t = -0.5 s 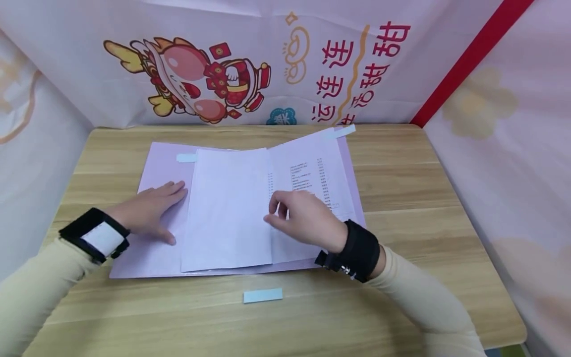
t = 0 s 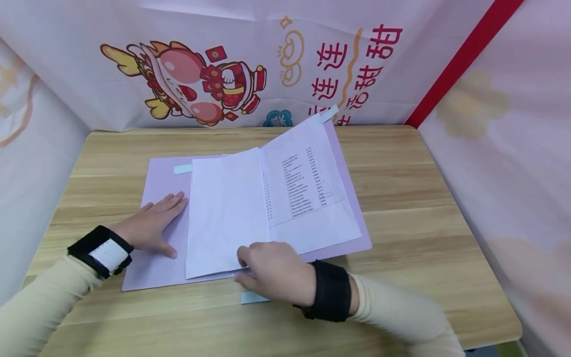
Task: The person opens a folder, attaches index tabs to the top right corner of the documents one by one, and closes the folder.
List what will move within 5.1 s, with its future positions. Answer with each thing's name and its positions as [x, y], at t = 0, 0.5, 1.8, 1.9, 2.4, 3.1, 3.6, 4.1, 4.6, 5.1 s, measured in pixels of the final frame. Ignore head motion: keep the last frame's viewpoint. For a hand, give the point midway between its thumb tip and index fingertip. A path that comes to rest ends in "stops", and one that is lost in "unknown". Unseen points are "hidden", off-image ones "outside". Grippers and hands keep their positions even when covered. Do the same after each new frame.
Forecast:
white printed document pages: [263, 203] [262, 206] [262, 204] [262, 204] [262, 203] [268, 193] [290, 190] [299, 195] [304, 202] [304, 203]
right hand: [237, 273] [195, 278] [189, 276] [190, 275] [196, 266] [252, 236] [310, 230] [346, 233] [356, 241] [350, 248]

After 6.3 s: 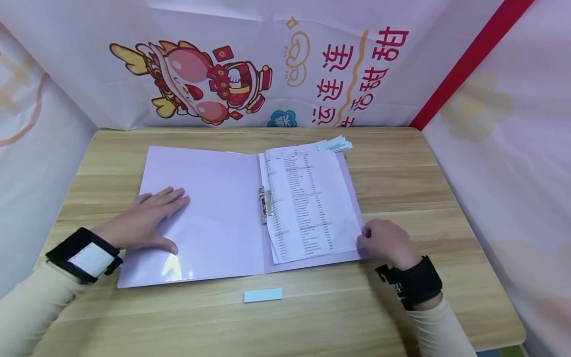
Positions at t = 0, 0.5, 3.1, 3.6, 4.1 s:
purple folder: [246, 212] [244, 208] [238, 204] hidden hidden
white printed document pages: [310, 201] [310, 201] [310, 201] [305, 194] [296, 196]
left hand: [181, 225] [177, 216] [133, 200] unknown
right hand: [360, 242] [352, 222] [260, 207] [257, 194] [249, 200]

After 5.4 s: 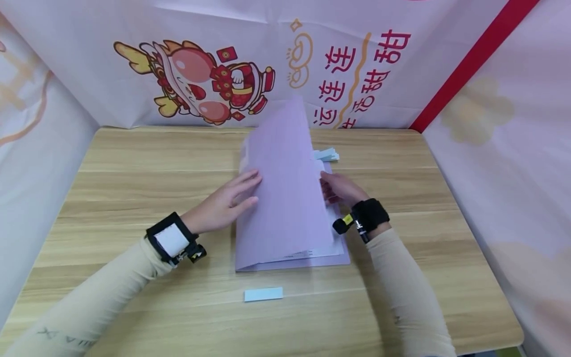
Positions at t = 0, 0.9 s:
left hand: [255, 188] [266, 208]
right hand: [312, 181] [325, 192]

